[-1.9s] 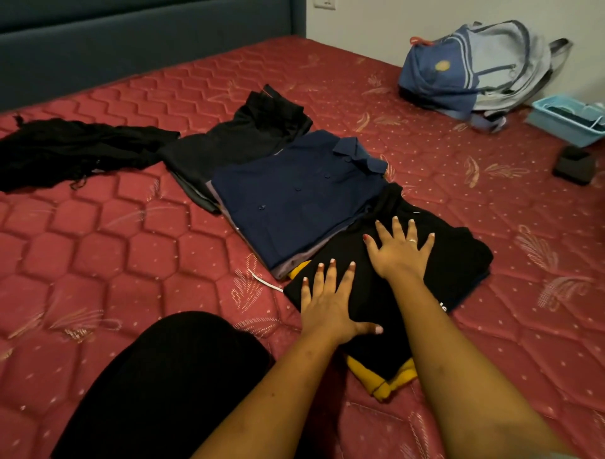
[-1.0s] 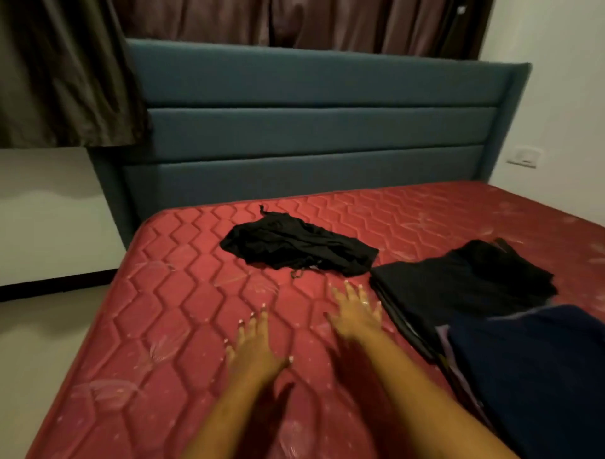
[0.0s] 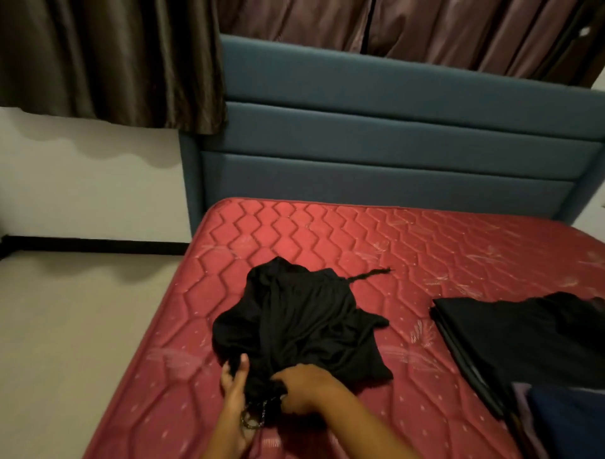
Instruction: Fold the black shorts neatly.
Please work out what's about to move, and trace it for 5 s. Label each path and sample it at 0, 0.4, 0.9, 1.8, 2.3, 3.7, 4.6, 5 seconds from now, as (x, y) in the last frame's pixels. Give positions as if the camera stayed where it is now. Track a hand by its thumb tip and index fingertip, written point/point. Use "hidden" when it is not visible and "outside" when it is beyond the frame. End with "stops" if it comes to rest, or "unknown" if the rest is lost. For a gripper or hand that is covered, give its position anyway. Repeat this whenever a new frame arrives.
black drawstring shorts: (302, 317) (271, 391) (332, 292) (328, 373) (253, 405) (208, 400) (237, 300) (260, 318)
black long pants: (269, 364) outside (276, 314) (353, 313) stops
left hand: (251, 364)/(235, 361) outside/(185, 447) (297, 238)/(271, 221) (340, 345)/(342, 320) (204, 404)/outside (53, 224)/(16, 208) outside (282, 30)/(276, 38)
right hand: (281, 413)/(270, 396) outside/(247, 416) (389, 223)/(375, 216) (317, 344)/(333, 296) (325, 414)/(324, 373) (349, 377)/(359, 343) (571, 90)/(536, 92) (287, 90)/(269, 0)

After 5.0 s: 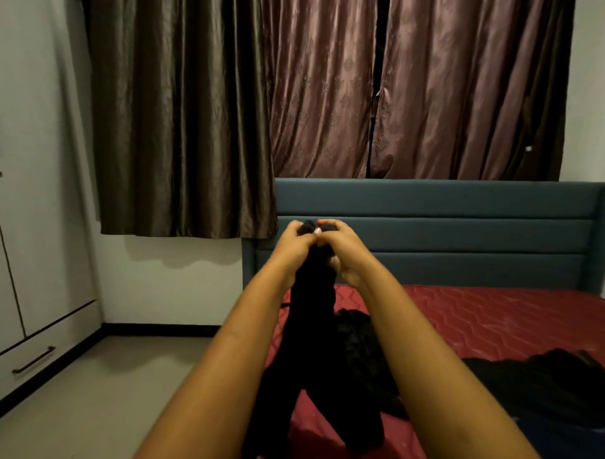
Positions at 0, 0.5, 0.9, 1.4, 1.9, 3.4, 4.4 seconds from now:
black drawstring shorts: (310, 341) (329, 323) (302, 352) (306, 300) outside (286, 458) outside
black long pants: (364, 345) (364, 345) (364, 345) (364, 345) (364, 345) (364, 345) (345, 328)
left hand: (317, 231)/(316, 233) (330, 223)/(329, 211) (274, 264)/(287, 249) (268, 301)/(271, 290) outside (242, 438)/(244, 418) (329, 430)/(315, 389)
right hand: (319, 244)/(313, 222) (317, 243)/(319, 216) (347, 297)/(342, 285) (345, 319)/(338, 297) outside (318, 445)/(309, 415) (366, 359)/(366, 349)

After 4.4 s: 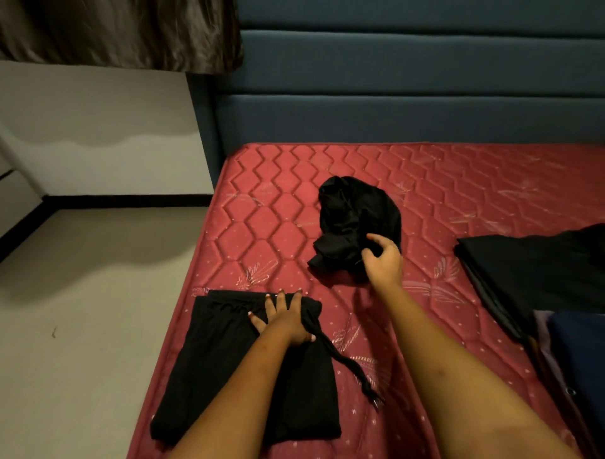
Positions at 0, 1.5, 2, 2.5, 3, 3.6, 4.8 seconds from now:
black long pants: (356, 227) (602, 416) (420, 404) (363, 354) (377, 260) (386, 316) (466, 397)
left hand: (319, 329)/(301, 283) (292, 155)/(307, 122) (235, 190)/(259, 150) (333, 207)/(376, 115) (242, 116)/(245, 81) (249, 342)/(279, 342) (381, 219)/(405, 151)
right hand: (369, 248)/(369, 234) outside (535, 305)/(499, 301) (336, 301)/(349, 271) (525, 115)/(505, 79) (465, 346)/(468, 329) (425, 255)/(426, 163)

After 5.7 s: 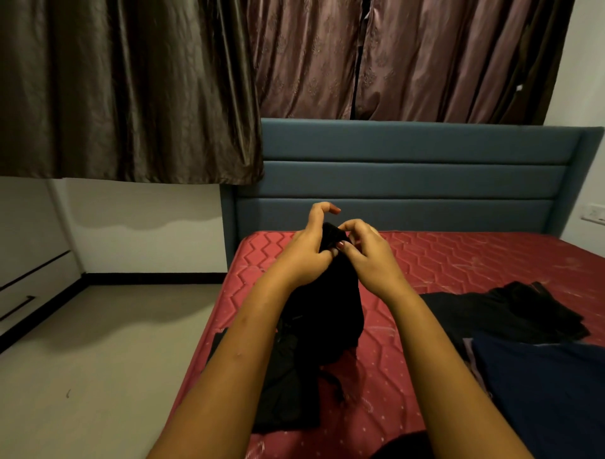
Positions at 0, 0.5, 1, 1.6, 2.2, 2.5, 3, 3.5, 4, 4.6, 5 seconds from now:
black long pants: (331, 301) (310, 265) (294, 240) (306, 356) (307, 372) (305, 370) (306, 365) (309, 359) (306, 368) (291, 356) (270, 366)
left hand: (336, 249)/(339, 213) (303, 179)/(336, 144) (197, 106)/(204, 77) (159, 306)/(167, 297) (281, 378)/(285, 368) (347, 420)/(345, 394) (358, 404)/(363, 390) (360, 424)/(363, 404) (377, 421)/(374, 409) (237, 317)/(261, 314) (249, 361)/(255, 368)
right hand: (342, 243)/(337, 232) (326, 322)/(318, 310) (375, 272)/(369, 261) (366, 416)/(356, 401) (374, 376)/(386, 377) (383, 376)/(403, 357) (392, 362)/(396, 361) (414, 320)/(428, 309) (415, 337)/(409, 332) (312, 349)/(293, 306) (306, 370)/(295, 351)

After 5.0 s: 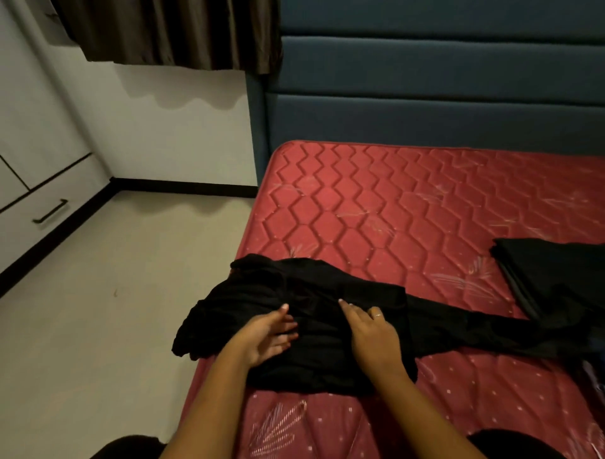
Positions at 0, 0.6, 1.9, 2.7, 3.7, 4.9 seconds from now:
black long pants: (312, 317) (300, 311) (302, 316) (303, 310) (346, 308) (333, 320)
left hand: (288, 311)/(294, 318) (265, 246)/(255, 236) (186, 324)/(172, 326) (362, 279)/(366, 265) (553, 349)/(552, 310) (424, 344)/(429, 319)
right hand: (358, 328)/(343, 303) (346, 318)/(334, 305) (373, 358)/(346, 311) (420, 317)/(421, 301) outside unknown

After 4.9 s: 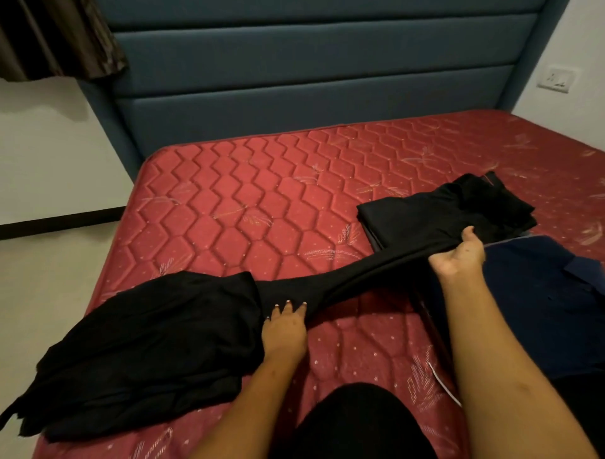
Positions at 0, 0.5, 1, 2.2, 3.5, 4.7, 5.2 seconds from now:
black long pants: (199, 331) (192, 332) (200, 323) (160, 327) (202, 335) (213, 342) (221, 365)
left hand: (293, 324)/(298, 298) (318, 340)/(330, 324) (85, 299)/(123, 286) (195, 361)/(184, 312) (135, 323)/(142, 290) (259, 397)/(249, 377) (230, 458)/(225, 434)

